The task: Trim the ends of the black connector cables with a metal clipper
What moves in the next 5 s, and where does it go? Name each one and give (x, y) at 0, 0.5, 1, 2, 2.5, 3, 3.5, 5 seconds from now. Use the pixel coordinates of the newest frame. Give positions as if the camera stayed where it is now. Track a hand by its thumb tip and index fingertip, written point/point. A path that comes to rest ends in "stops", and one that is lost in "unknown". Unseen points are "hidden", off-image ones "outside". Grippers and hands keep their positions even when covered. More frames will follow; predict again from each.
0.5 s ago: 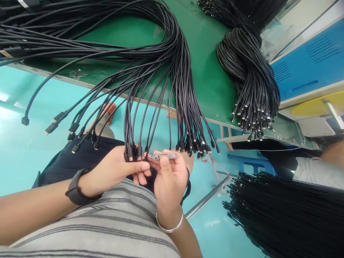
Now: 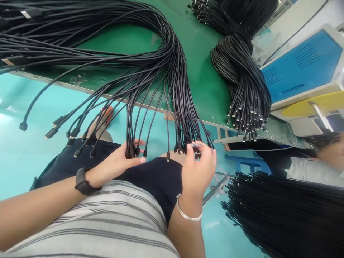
metal nail clipper: (196, 148) (158, 148) (155, 149) (154, 149) (157, 149) (152, 148) (152, 149) (154, 147)
bunch of black connector cables: (136, 130) (132, 131) (131, 131) (130, 132) stops
left hand: (147, 157)/(144, 145) (149, 156)/(144, 158) (150, 157)/(142, 159) (147, 157)/(142, 161) (148, 158)/(142, 160) (144, 156)/(146, 157) (144, 156)/(146, 158) (144, 154)/(139, 156)
right hand: (191, 146)/(193, 145) (159, 148)/(159, 146) (154, 148)/(156, 146) (153, 147)/(155, 146) (157, 147)/(158, 146) (152, 147)/(154, 146) (152, 146)/(153, 147) (155, 146)/(156, 145)

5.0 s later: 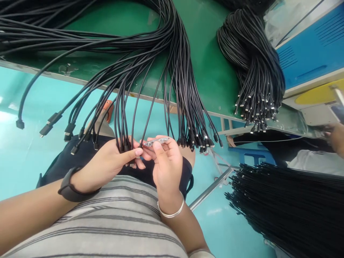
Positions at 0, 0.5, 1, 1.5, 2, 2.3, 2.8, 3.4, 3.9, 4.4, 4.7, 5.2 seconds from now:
metal nail clipper: (156, 142) (155, 142) (156, 141) (153, 140) (154, 141) (154, 139) (173, 139) (155, 145) (152, 146) (156, 144) (154, 146) (151, 147)
left hand: (146, 149)/(141, 151) (147, 149)/(142, 152) (146, 150)/(139, 153) (143, 148)/(143, 153) (143, 148)/(144, 153) (143, 148)/(145, 152) (145, 154)/(145, 154) (145, 155)/(144, 154) (144, 159)/(142, 157) (143, 154)/(147, 156) (145, 157)/(145, 158) (146, 156)/(142, 159)
right hand: (157, 141)/(158, 139) (155, 141)/(157, 140) (155, 140)/(157, 139) (153, 139)/(155, 138) (155, 138)/(155, 139) (154, 137)/(156, 137) (168, 141)/(171, 135) (152, 143)/(156, 140) (150, 144)/(152, 141) (156, 139)/(157, 140) (154, 142)/(155, 142) (148, 145)/(152, 142)

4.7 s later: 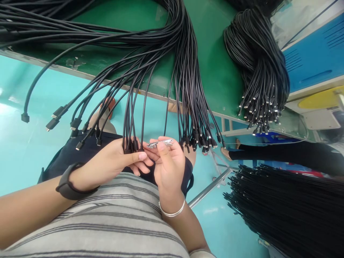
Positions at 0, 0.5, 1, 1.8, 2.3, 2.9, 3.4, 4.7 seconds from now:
metal nail clipper: (160, 144) (157, 145) (155, 144) (157, 137) (155, 138) (159, 137) (153, 137) (172, 141)
left hand: (151, 154)/(150, 155) (152, 154)/(147, 157) (153, 158)/(149, 156) (147, 147)/(141, 150) (147, 147)/(140, 151) (147, 145)/(137, 149) (146, 144)/(149, 148) (147, 151)/(142, 154)
right hand: (161, 140)/(161, 140) (155, 143)/(157, 140) (153, 144)/(156, 141) (155, 135)/(157, 134) (154, 133)/(156, 134) (156, 135)/(159, 134) (152, 133)/(154, 133) (166, 139)/(172, 136)

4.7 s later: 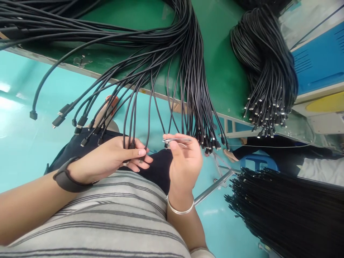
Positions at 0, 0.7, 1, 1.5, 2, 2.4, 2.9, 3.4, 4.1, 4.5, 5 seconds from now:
metal nail clipper: (176, 141) (160, 145) (162, 144) (157, 145) (156, 146) (158, 144) (156, 145) (159, 146) (155, 151) (157, 148) (168, 141)
left hand: (151, 151)/(145, 154) (150, 150)/(146, 151) (150, 150)/(146, 151) (155, 154)/(140, 154) (156, 155)/(139, 154) (155, 155)/(139, 153) (155, 155)/(139, 154) (151, 155)/(137, 157) (146, 154)/(136, 160) (147, 154)/(135, 159) (142, 143)/(145, 140)
right hand: (170, 139)/(176, 136) (159, 140)/(161, 140) (162, 139)/(162, 140) (157, 142)/(159, 141) (151, 144)/(156, 141) (155, 140)/(157, 140) (152, 143)/(156, 140) (156, 144)/(158, 142) (149, 156)/(159, 147) (158, 148)/(160, 144) (162, 140)/(164, 136)

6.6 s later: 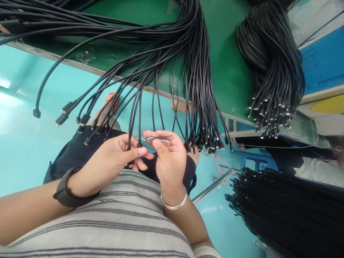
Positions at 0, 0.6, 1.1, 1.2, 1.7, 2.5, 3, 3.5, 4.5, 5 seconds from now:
metal nail clipper: (158, 138) (156, 145) (156, 143) (158, 143) (160, 138) (163, 137) (175, 133) (163, 145) (164, 146) (160, 150)
bunch of black connector cables: (135, 125) (137, 125) (137, 125) (137, 125) (138, 124) (141, 124) (144, 131) (140, 132) (139, 132) (136, 131)
left hand: (152, 148)/(140, 150) (146, 150)/(140, 158) (147, 151)/(141, 159) (149, 151)/(142, 157) (148, 147)/(146, 151) (148, 147)/(149, 151) (150, 156)/(154, 149) (151, 159)/(143, 160) (155, 160)/(141, 159) (157, 154)/(136, 156)
right hand: (154, 138)/(158, 134) (150, 147)/(155, 140) (152, 145)/(157, 138) (154, 144)/(158, 137) (159, 138)/(161, 134) (163, 135)/(162, 132) (167, 133)/(170, 128) (161, 145)/(162, 140) (164, 144)/(163, 143) (154, 151)/(159, 146)

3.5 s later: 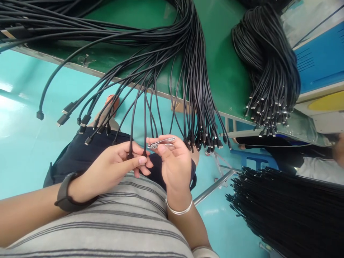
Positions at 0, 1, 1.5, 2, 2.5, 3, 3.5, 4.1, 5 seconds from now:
metal nail clipper: (161, 143) (163, 145) (159, 148) (157, 147) (147, 146) (174, 134) (170, 131) (160, 139) (155, 144)
bunch of black connector cables: (139, 131) (138, 131) (136, 130) (137, 129) (142, 124) (144, 129) (139, 125) (135, 121) (135, 124)
left hand: (150, 157)/(142, 159) (154, 158)/(140, 158) (156, 153)/(136, 154) (154, 154)/(135, 154) (150, 153)/(141, 160) (149, 159)/(154, 158) (144, 156)/(156, 150) (145, 146)/(142, 147) (151, 153)/(134, 152)
right hand: (159, 144)/(161, 139) (163, 143)/(162, 141) (153, 149)/(158, 144) (153, 145)/(156, 143) (139, 151)/(144, 142) (168, 134)/(171, 130) (167, 127)/(165, 129) (155, 141)/(160, 135) (150, 145)/(154, 141)

